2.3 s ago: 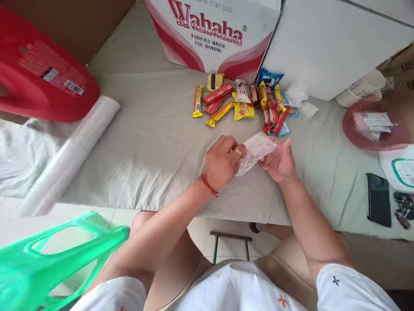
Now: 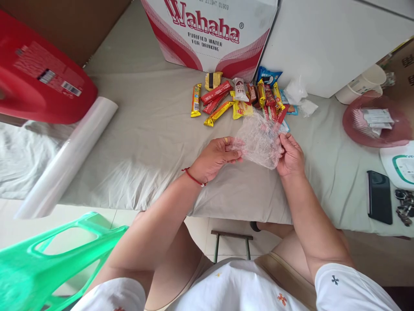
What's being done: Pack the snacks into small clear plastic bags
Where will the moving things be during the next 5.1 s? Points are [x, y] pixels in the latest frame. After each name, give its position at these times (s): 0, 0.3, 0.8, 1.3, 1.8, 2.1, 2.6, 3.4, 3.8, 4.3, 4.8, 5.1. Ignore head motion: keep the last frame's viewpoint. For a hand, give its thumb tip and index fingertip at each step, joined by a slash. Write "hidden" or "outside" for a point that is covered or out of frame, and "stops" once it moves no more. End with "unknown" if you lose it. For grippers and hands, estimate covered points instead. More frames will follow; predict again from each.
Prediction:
clear plastic film sheet: [260, 141] [240, 121] [257, 138] [247, 146] [245, 144] [244, 144] [242, 147] [245, 162] [247, 174] [246, 177] [224, 165] [232, 168]
left hand: [246, 154]/[243, 147] [233, 146]/[237, 143] [250, 161]/[250, 166] [259, 150]/[250, 155] [257, 148]/[251, 153] [257, 149]/[254, 153] [256, 153]/[252, 156] [208, 127]/[204, 135] [212, 142]/[214, 145] [245, 167]/[238, 160] [254, 167]/[247, 178] [247, 155]/[251, 168]
right hand: [279, 134]/[281, 139] [275, 138]/[276, 141] [276, 141]/[274, 147] [258, 155]/[258, 157] [252, 158]/[249, 159] [253, 155]/[256, 152] [258, 153]/[257, 155] [296, 168]/[295, 170] [293, 173]/[291, 173] [277, 179]/[275, 169] [290, 163]/[287, 149] [275, 175]/[274, 174]

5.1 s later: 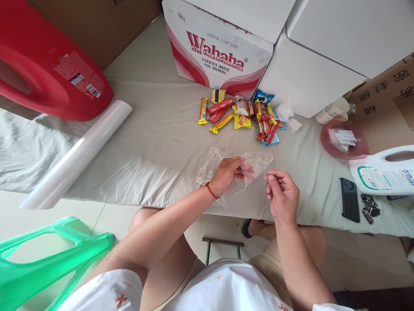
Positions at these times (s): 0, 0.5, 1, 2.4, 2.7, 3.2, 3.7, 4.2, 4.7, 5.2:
clear plastic film sheet: [234, 168] [237, 160] [238, 158] [244, 159] [250, 162] [241, 164] [246, 166] [244, 165] [252, 160] [245, 165]
left hand: [247, 158]/[250, 169] [262, 173]/[268, 169] [258, 166]/[258, 166] [239, 141]/[231, 155] [244, 152]/[236, 153] [253, 155]/[243, 159] [214, 122]/[219, 147] [255, 164]/[237, 174] [236, 160]/[221, 166] [246, 166]/[231, 170]
right hand: [269, 175]/[268, 175] [263, 162]/[260, 167] [258, 164]/[257, 170] [276, 169]/[279, 171] [288, 167]/[288, 173] [265, 167]/[255, 173] [271, 166]/[272, 169] [263, 163]/[265, 166] [284, 153]/[275, 159] [262, 156]/[259, 172]

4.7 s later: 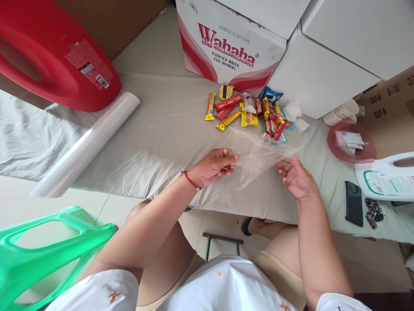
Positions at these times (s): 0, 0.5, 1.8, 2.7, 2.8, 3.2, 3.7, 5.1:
clear plastic film sheet: [259, 159] [252, 163] [257, 164] [272, 158] [277, 162] [266, 171] [263, 166] [259, 160]
left hand: [245, 158]/[228, 163] [254, 165]/[238, 167] [217, 137]/[212, 137] [256, 147]/[246, 152] [263, 152]/[252, 156] [254, 153]/[249, 161] [224, 141]/[218, 147] [219, 145]/[226, 136]
right hand: [292, 153]/[281, 159] [269, 155]/[264, 171] [285, 184]/[286, 190] [278, 188]/[280, 194] [267, 192]/[270, 197] [257, 196]/[259, 199] [280, 196]/[279, 201] [270, 193]/[269, 187]

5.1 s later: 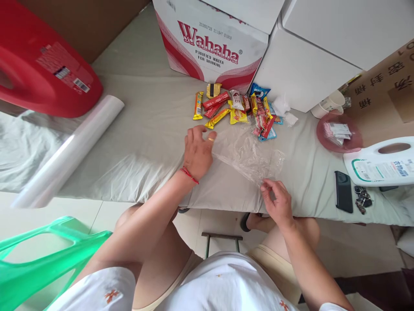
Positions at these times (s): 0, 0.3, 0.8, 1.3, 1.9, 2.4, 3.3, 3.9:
clear plastic film sheet: [249, 156] [253, 155] [251, 167] [242, 173] [235, 174] [235, 177] [241, 178] [239, 174]
left hand: [208, 144]/[215, 135] [218, 153]/[224, 156] [221, 148]/[215, 152] [201, 160]/[208, 162] [204, 154]/[203, 158] [191, 161]/[196, 162] [245, 166]/[246, 161] [228, 154]/[230, 142]
right hand: [262, 188]/[260, 182] [263, 174]/[264, 176] [254, 209]/[247, 211] [233, 222]/[228, 224] [227, 222]/[225, 227] [235, 227]/[232, 225] [195, 192]/[188, 175] [263, 167]/[266, 156]

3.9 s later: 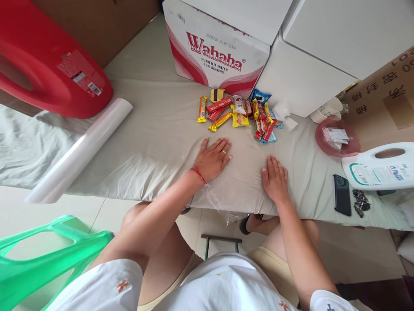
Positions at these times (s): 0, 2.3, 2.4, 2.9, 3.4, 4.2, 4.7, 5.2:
clear plastic film sheet: [241, 175] [222, 177] stops
red and green snack stick: [269, 131] hidden [266, 147] [225, 167] [229, 168] stops
bunch of red and green snack sticks: [261, 127] hidden [266, 150] [231, 168] [235, 169] [254, 136] [264, 119] [263, 114]
small light blue snack packet: [272, 137] hidden hidden [269, 146] stops
left hand: [230, 156]/[232, 144] [225, 154]/[229, 144] [223, 153]/[229, 144] [219, 155]/[227, 145] [218, 154]/[227, 145] [220, 156]/[227, 145] stops

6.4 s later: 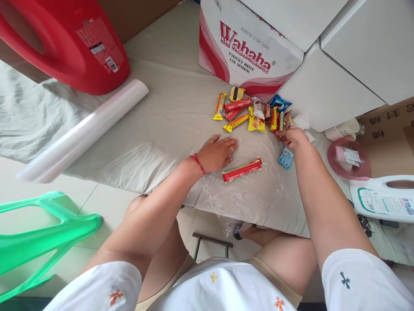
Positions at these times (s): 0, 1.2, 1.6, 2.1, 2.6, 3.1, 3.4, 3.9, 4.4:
bunch of red and green snack sticks: [283, 123] [251, 173] [245, 183] [243, 181] [240, 176] [244, 174] stops
right hand: [271, 127]/[278, 129] [254, 180]/[252, 171] [258, 181]/[252, 173] [248, 184]/[242, 178] [248, 180]/[240, 173] [270, 187]/[265, 182] [275, 148]/[274, 148] [281, 189]/[279, 187] [274, 173]/[269, 168]

